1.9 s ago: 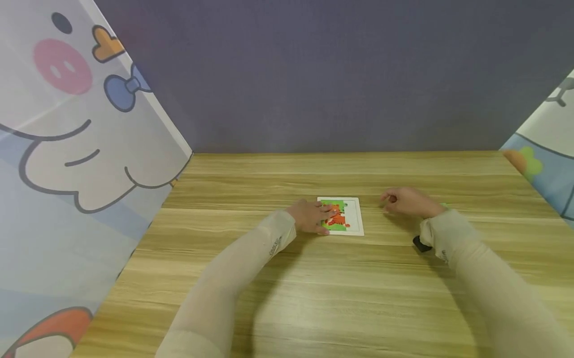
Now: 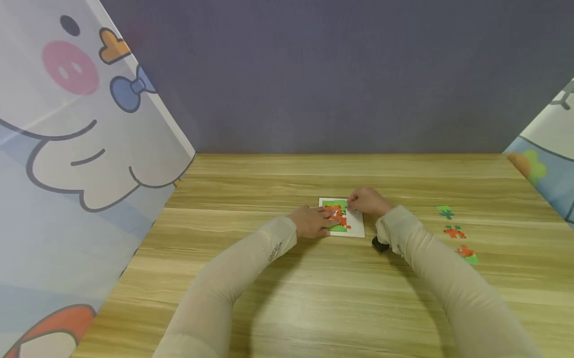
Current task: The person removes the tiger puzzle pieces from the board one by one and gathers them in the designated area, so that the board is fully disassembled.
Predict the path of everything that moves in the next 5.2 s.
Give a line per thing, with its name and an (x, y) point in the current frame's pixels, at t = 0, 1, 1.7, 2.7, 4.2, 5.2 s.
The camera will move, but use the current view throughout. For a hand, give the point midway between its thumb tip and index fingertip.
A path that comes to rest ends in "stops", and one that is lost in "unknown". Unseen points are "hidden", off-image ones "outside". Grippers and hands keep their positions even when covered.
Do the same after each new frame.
green and orange edge puzzle piece: (340, 204) (336, 202) (340, 200) (390, 200) (423, 204) (423, 207)
right hand: (350, 207) (342, 203) (348, 199) (401, 198) (437, 203) (437, 204)

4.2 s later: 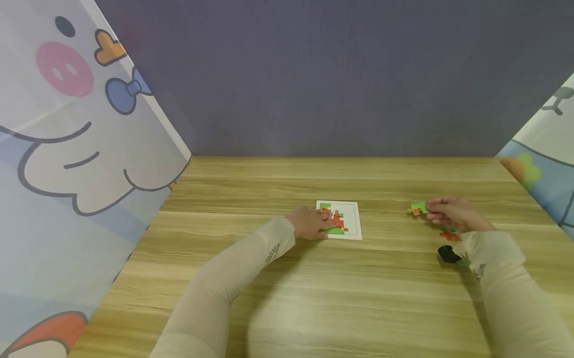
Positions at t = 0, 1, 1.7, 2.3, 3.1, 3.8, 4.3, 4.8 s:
left hand: (335, 234) (334, 233) (333, 235) (331, 233) (327, 221) stops
right hand: (431, 207) (431, 208) (420, 209) (383, 209) (348, 216) (339, 223) stops

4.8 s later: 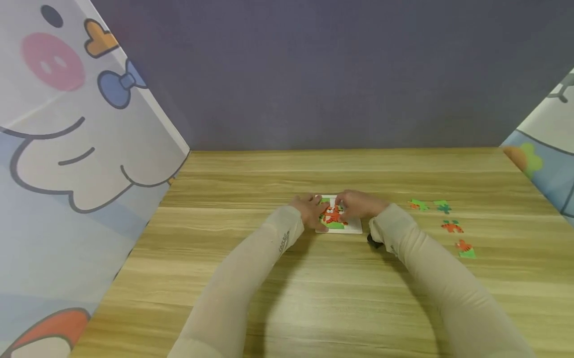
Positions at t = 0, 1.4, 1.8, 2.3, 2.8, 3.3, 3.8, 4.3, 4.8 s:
orange tiger center puzzle piece: (336, 212) (338, 212) (342, 213) (350, 214) (361, 214) (374, 214) (390, 215) (408, 219) (422, 221)
right hand: (339, 215) (342, 207) (346, 206) (352, 207) (363, 206) (377, 205) (395, 207) (413, 209) (426, 211)

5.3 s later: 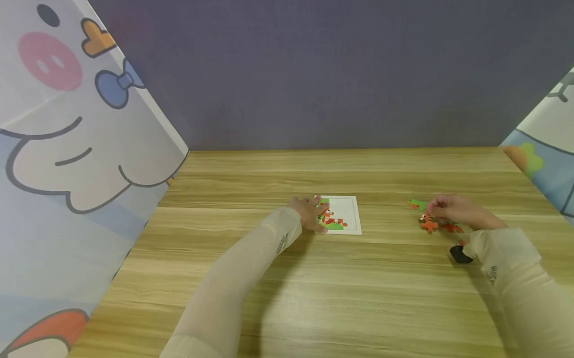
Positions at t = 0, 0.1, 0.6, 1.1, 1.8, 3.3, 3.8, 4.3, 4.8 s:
right hand: (433, 215) (433, 216) (431, 220) (430, 219) (430, 215) (353, 223) (345, 228) stops

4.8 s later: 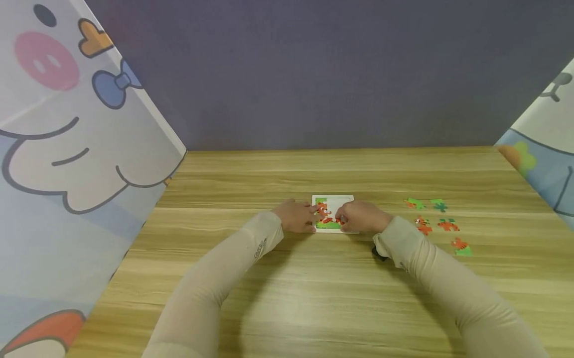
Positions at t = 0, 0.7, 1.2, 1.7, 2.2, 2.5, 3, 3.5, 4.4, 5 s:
orange puzzle piece with green strip: (333, 224) (333, 224) (333, 222) (347, 224) (361, 229) (371, 231) (393, 236) (407, 239) (428, 248) (433, 246)
right hand: (341, 227) (340, 225) (338, 222) (353, 224) (366, 229) (378, 230) (402, 235) (417, 238) (439, 246) unknown

